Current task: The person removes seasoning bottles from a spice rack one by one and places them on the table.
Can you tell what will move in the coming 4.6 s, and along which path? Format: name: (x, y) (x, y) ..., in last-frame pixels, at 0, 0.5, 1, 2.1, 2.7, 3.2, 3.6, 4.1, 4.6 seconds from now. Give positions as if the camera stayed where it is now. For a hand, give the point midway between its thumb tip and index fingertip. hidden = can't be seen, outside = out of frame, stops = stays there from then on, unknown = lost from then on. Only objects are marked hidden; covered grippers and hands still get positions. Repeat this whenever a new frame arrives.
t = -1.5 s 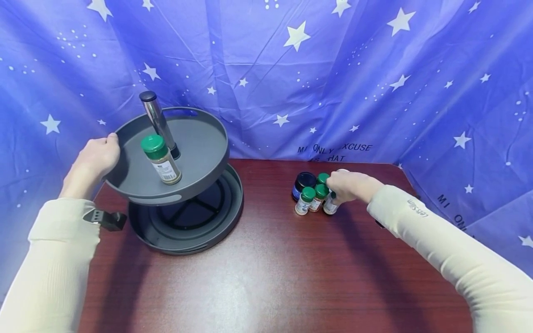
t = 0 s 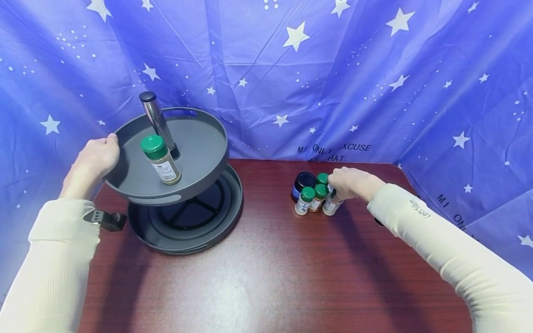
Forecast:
right hand: (342, 198) (344, 195) (337, 175) (290, 117) (253, 115) (212, 132) (178, 147) (145, 162) (154, 169)

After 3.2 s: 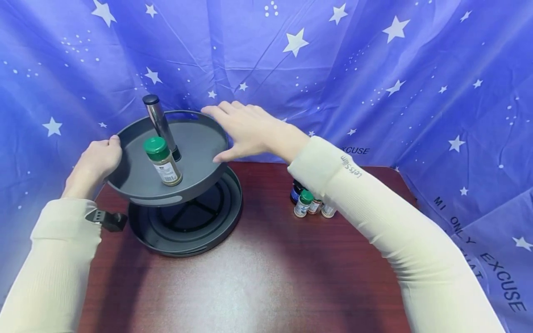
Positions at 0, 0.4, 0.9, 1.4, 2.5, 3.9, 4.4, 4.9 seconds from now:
green-capped spice bottle: (164, 162) (164, 162) (164, 162) (164, 169) (179, 155) (247, 117) (277, 120) (299, 122)
right hand: (214, 135) (180, 149) (147, 163) (156, 170) (173, 152) (247, 111) (279, 113) (301, 114)

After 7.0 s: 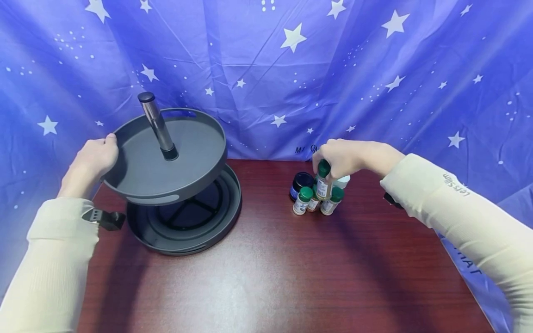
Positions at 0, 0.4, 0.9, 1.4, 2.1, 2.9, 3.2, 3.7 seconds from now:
green-capped spice bottle: (323, 180) (321, 191) (320, 198) (317, 204) (313, 209) stops
right hand: (332, 178) (329, 188) (332, 197) (332, 200) (325, 207) (320, 206) stops

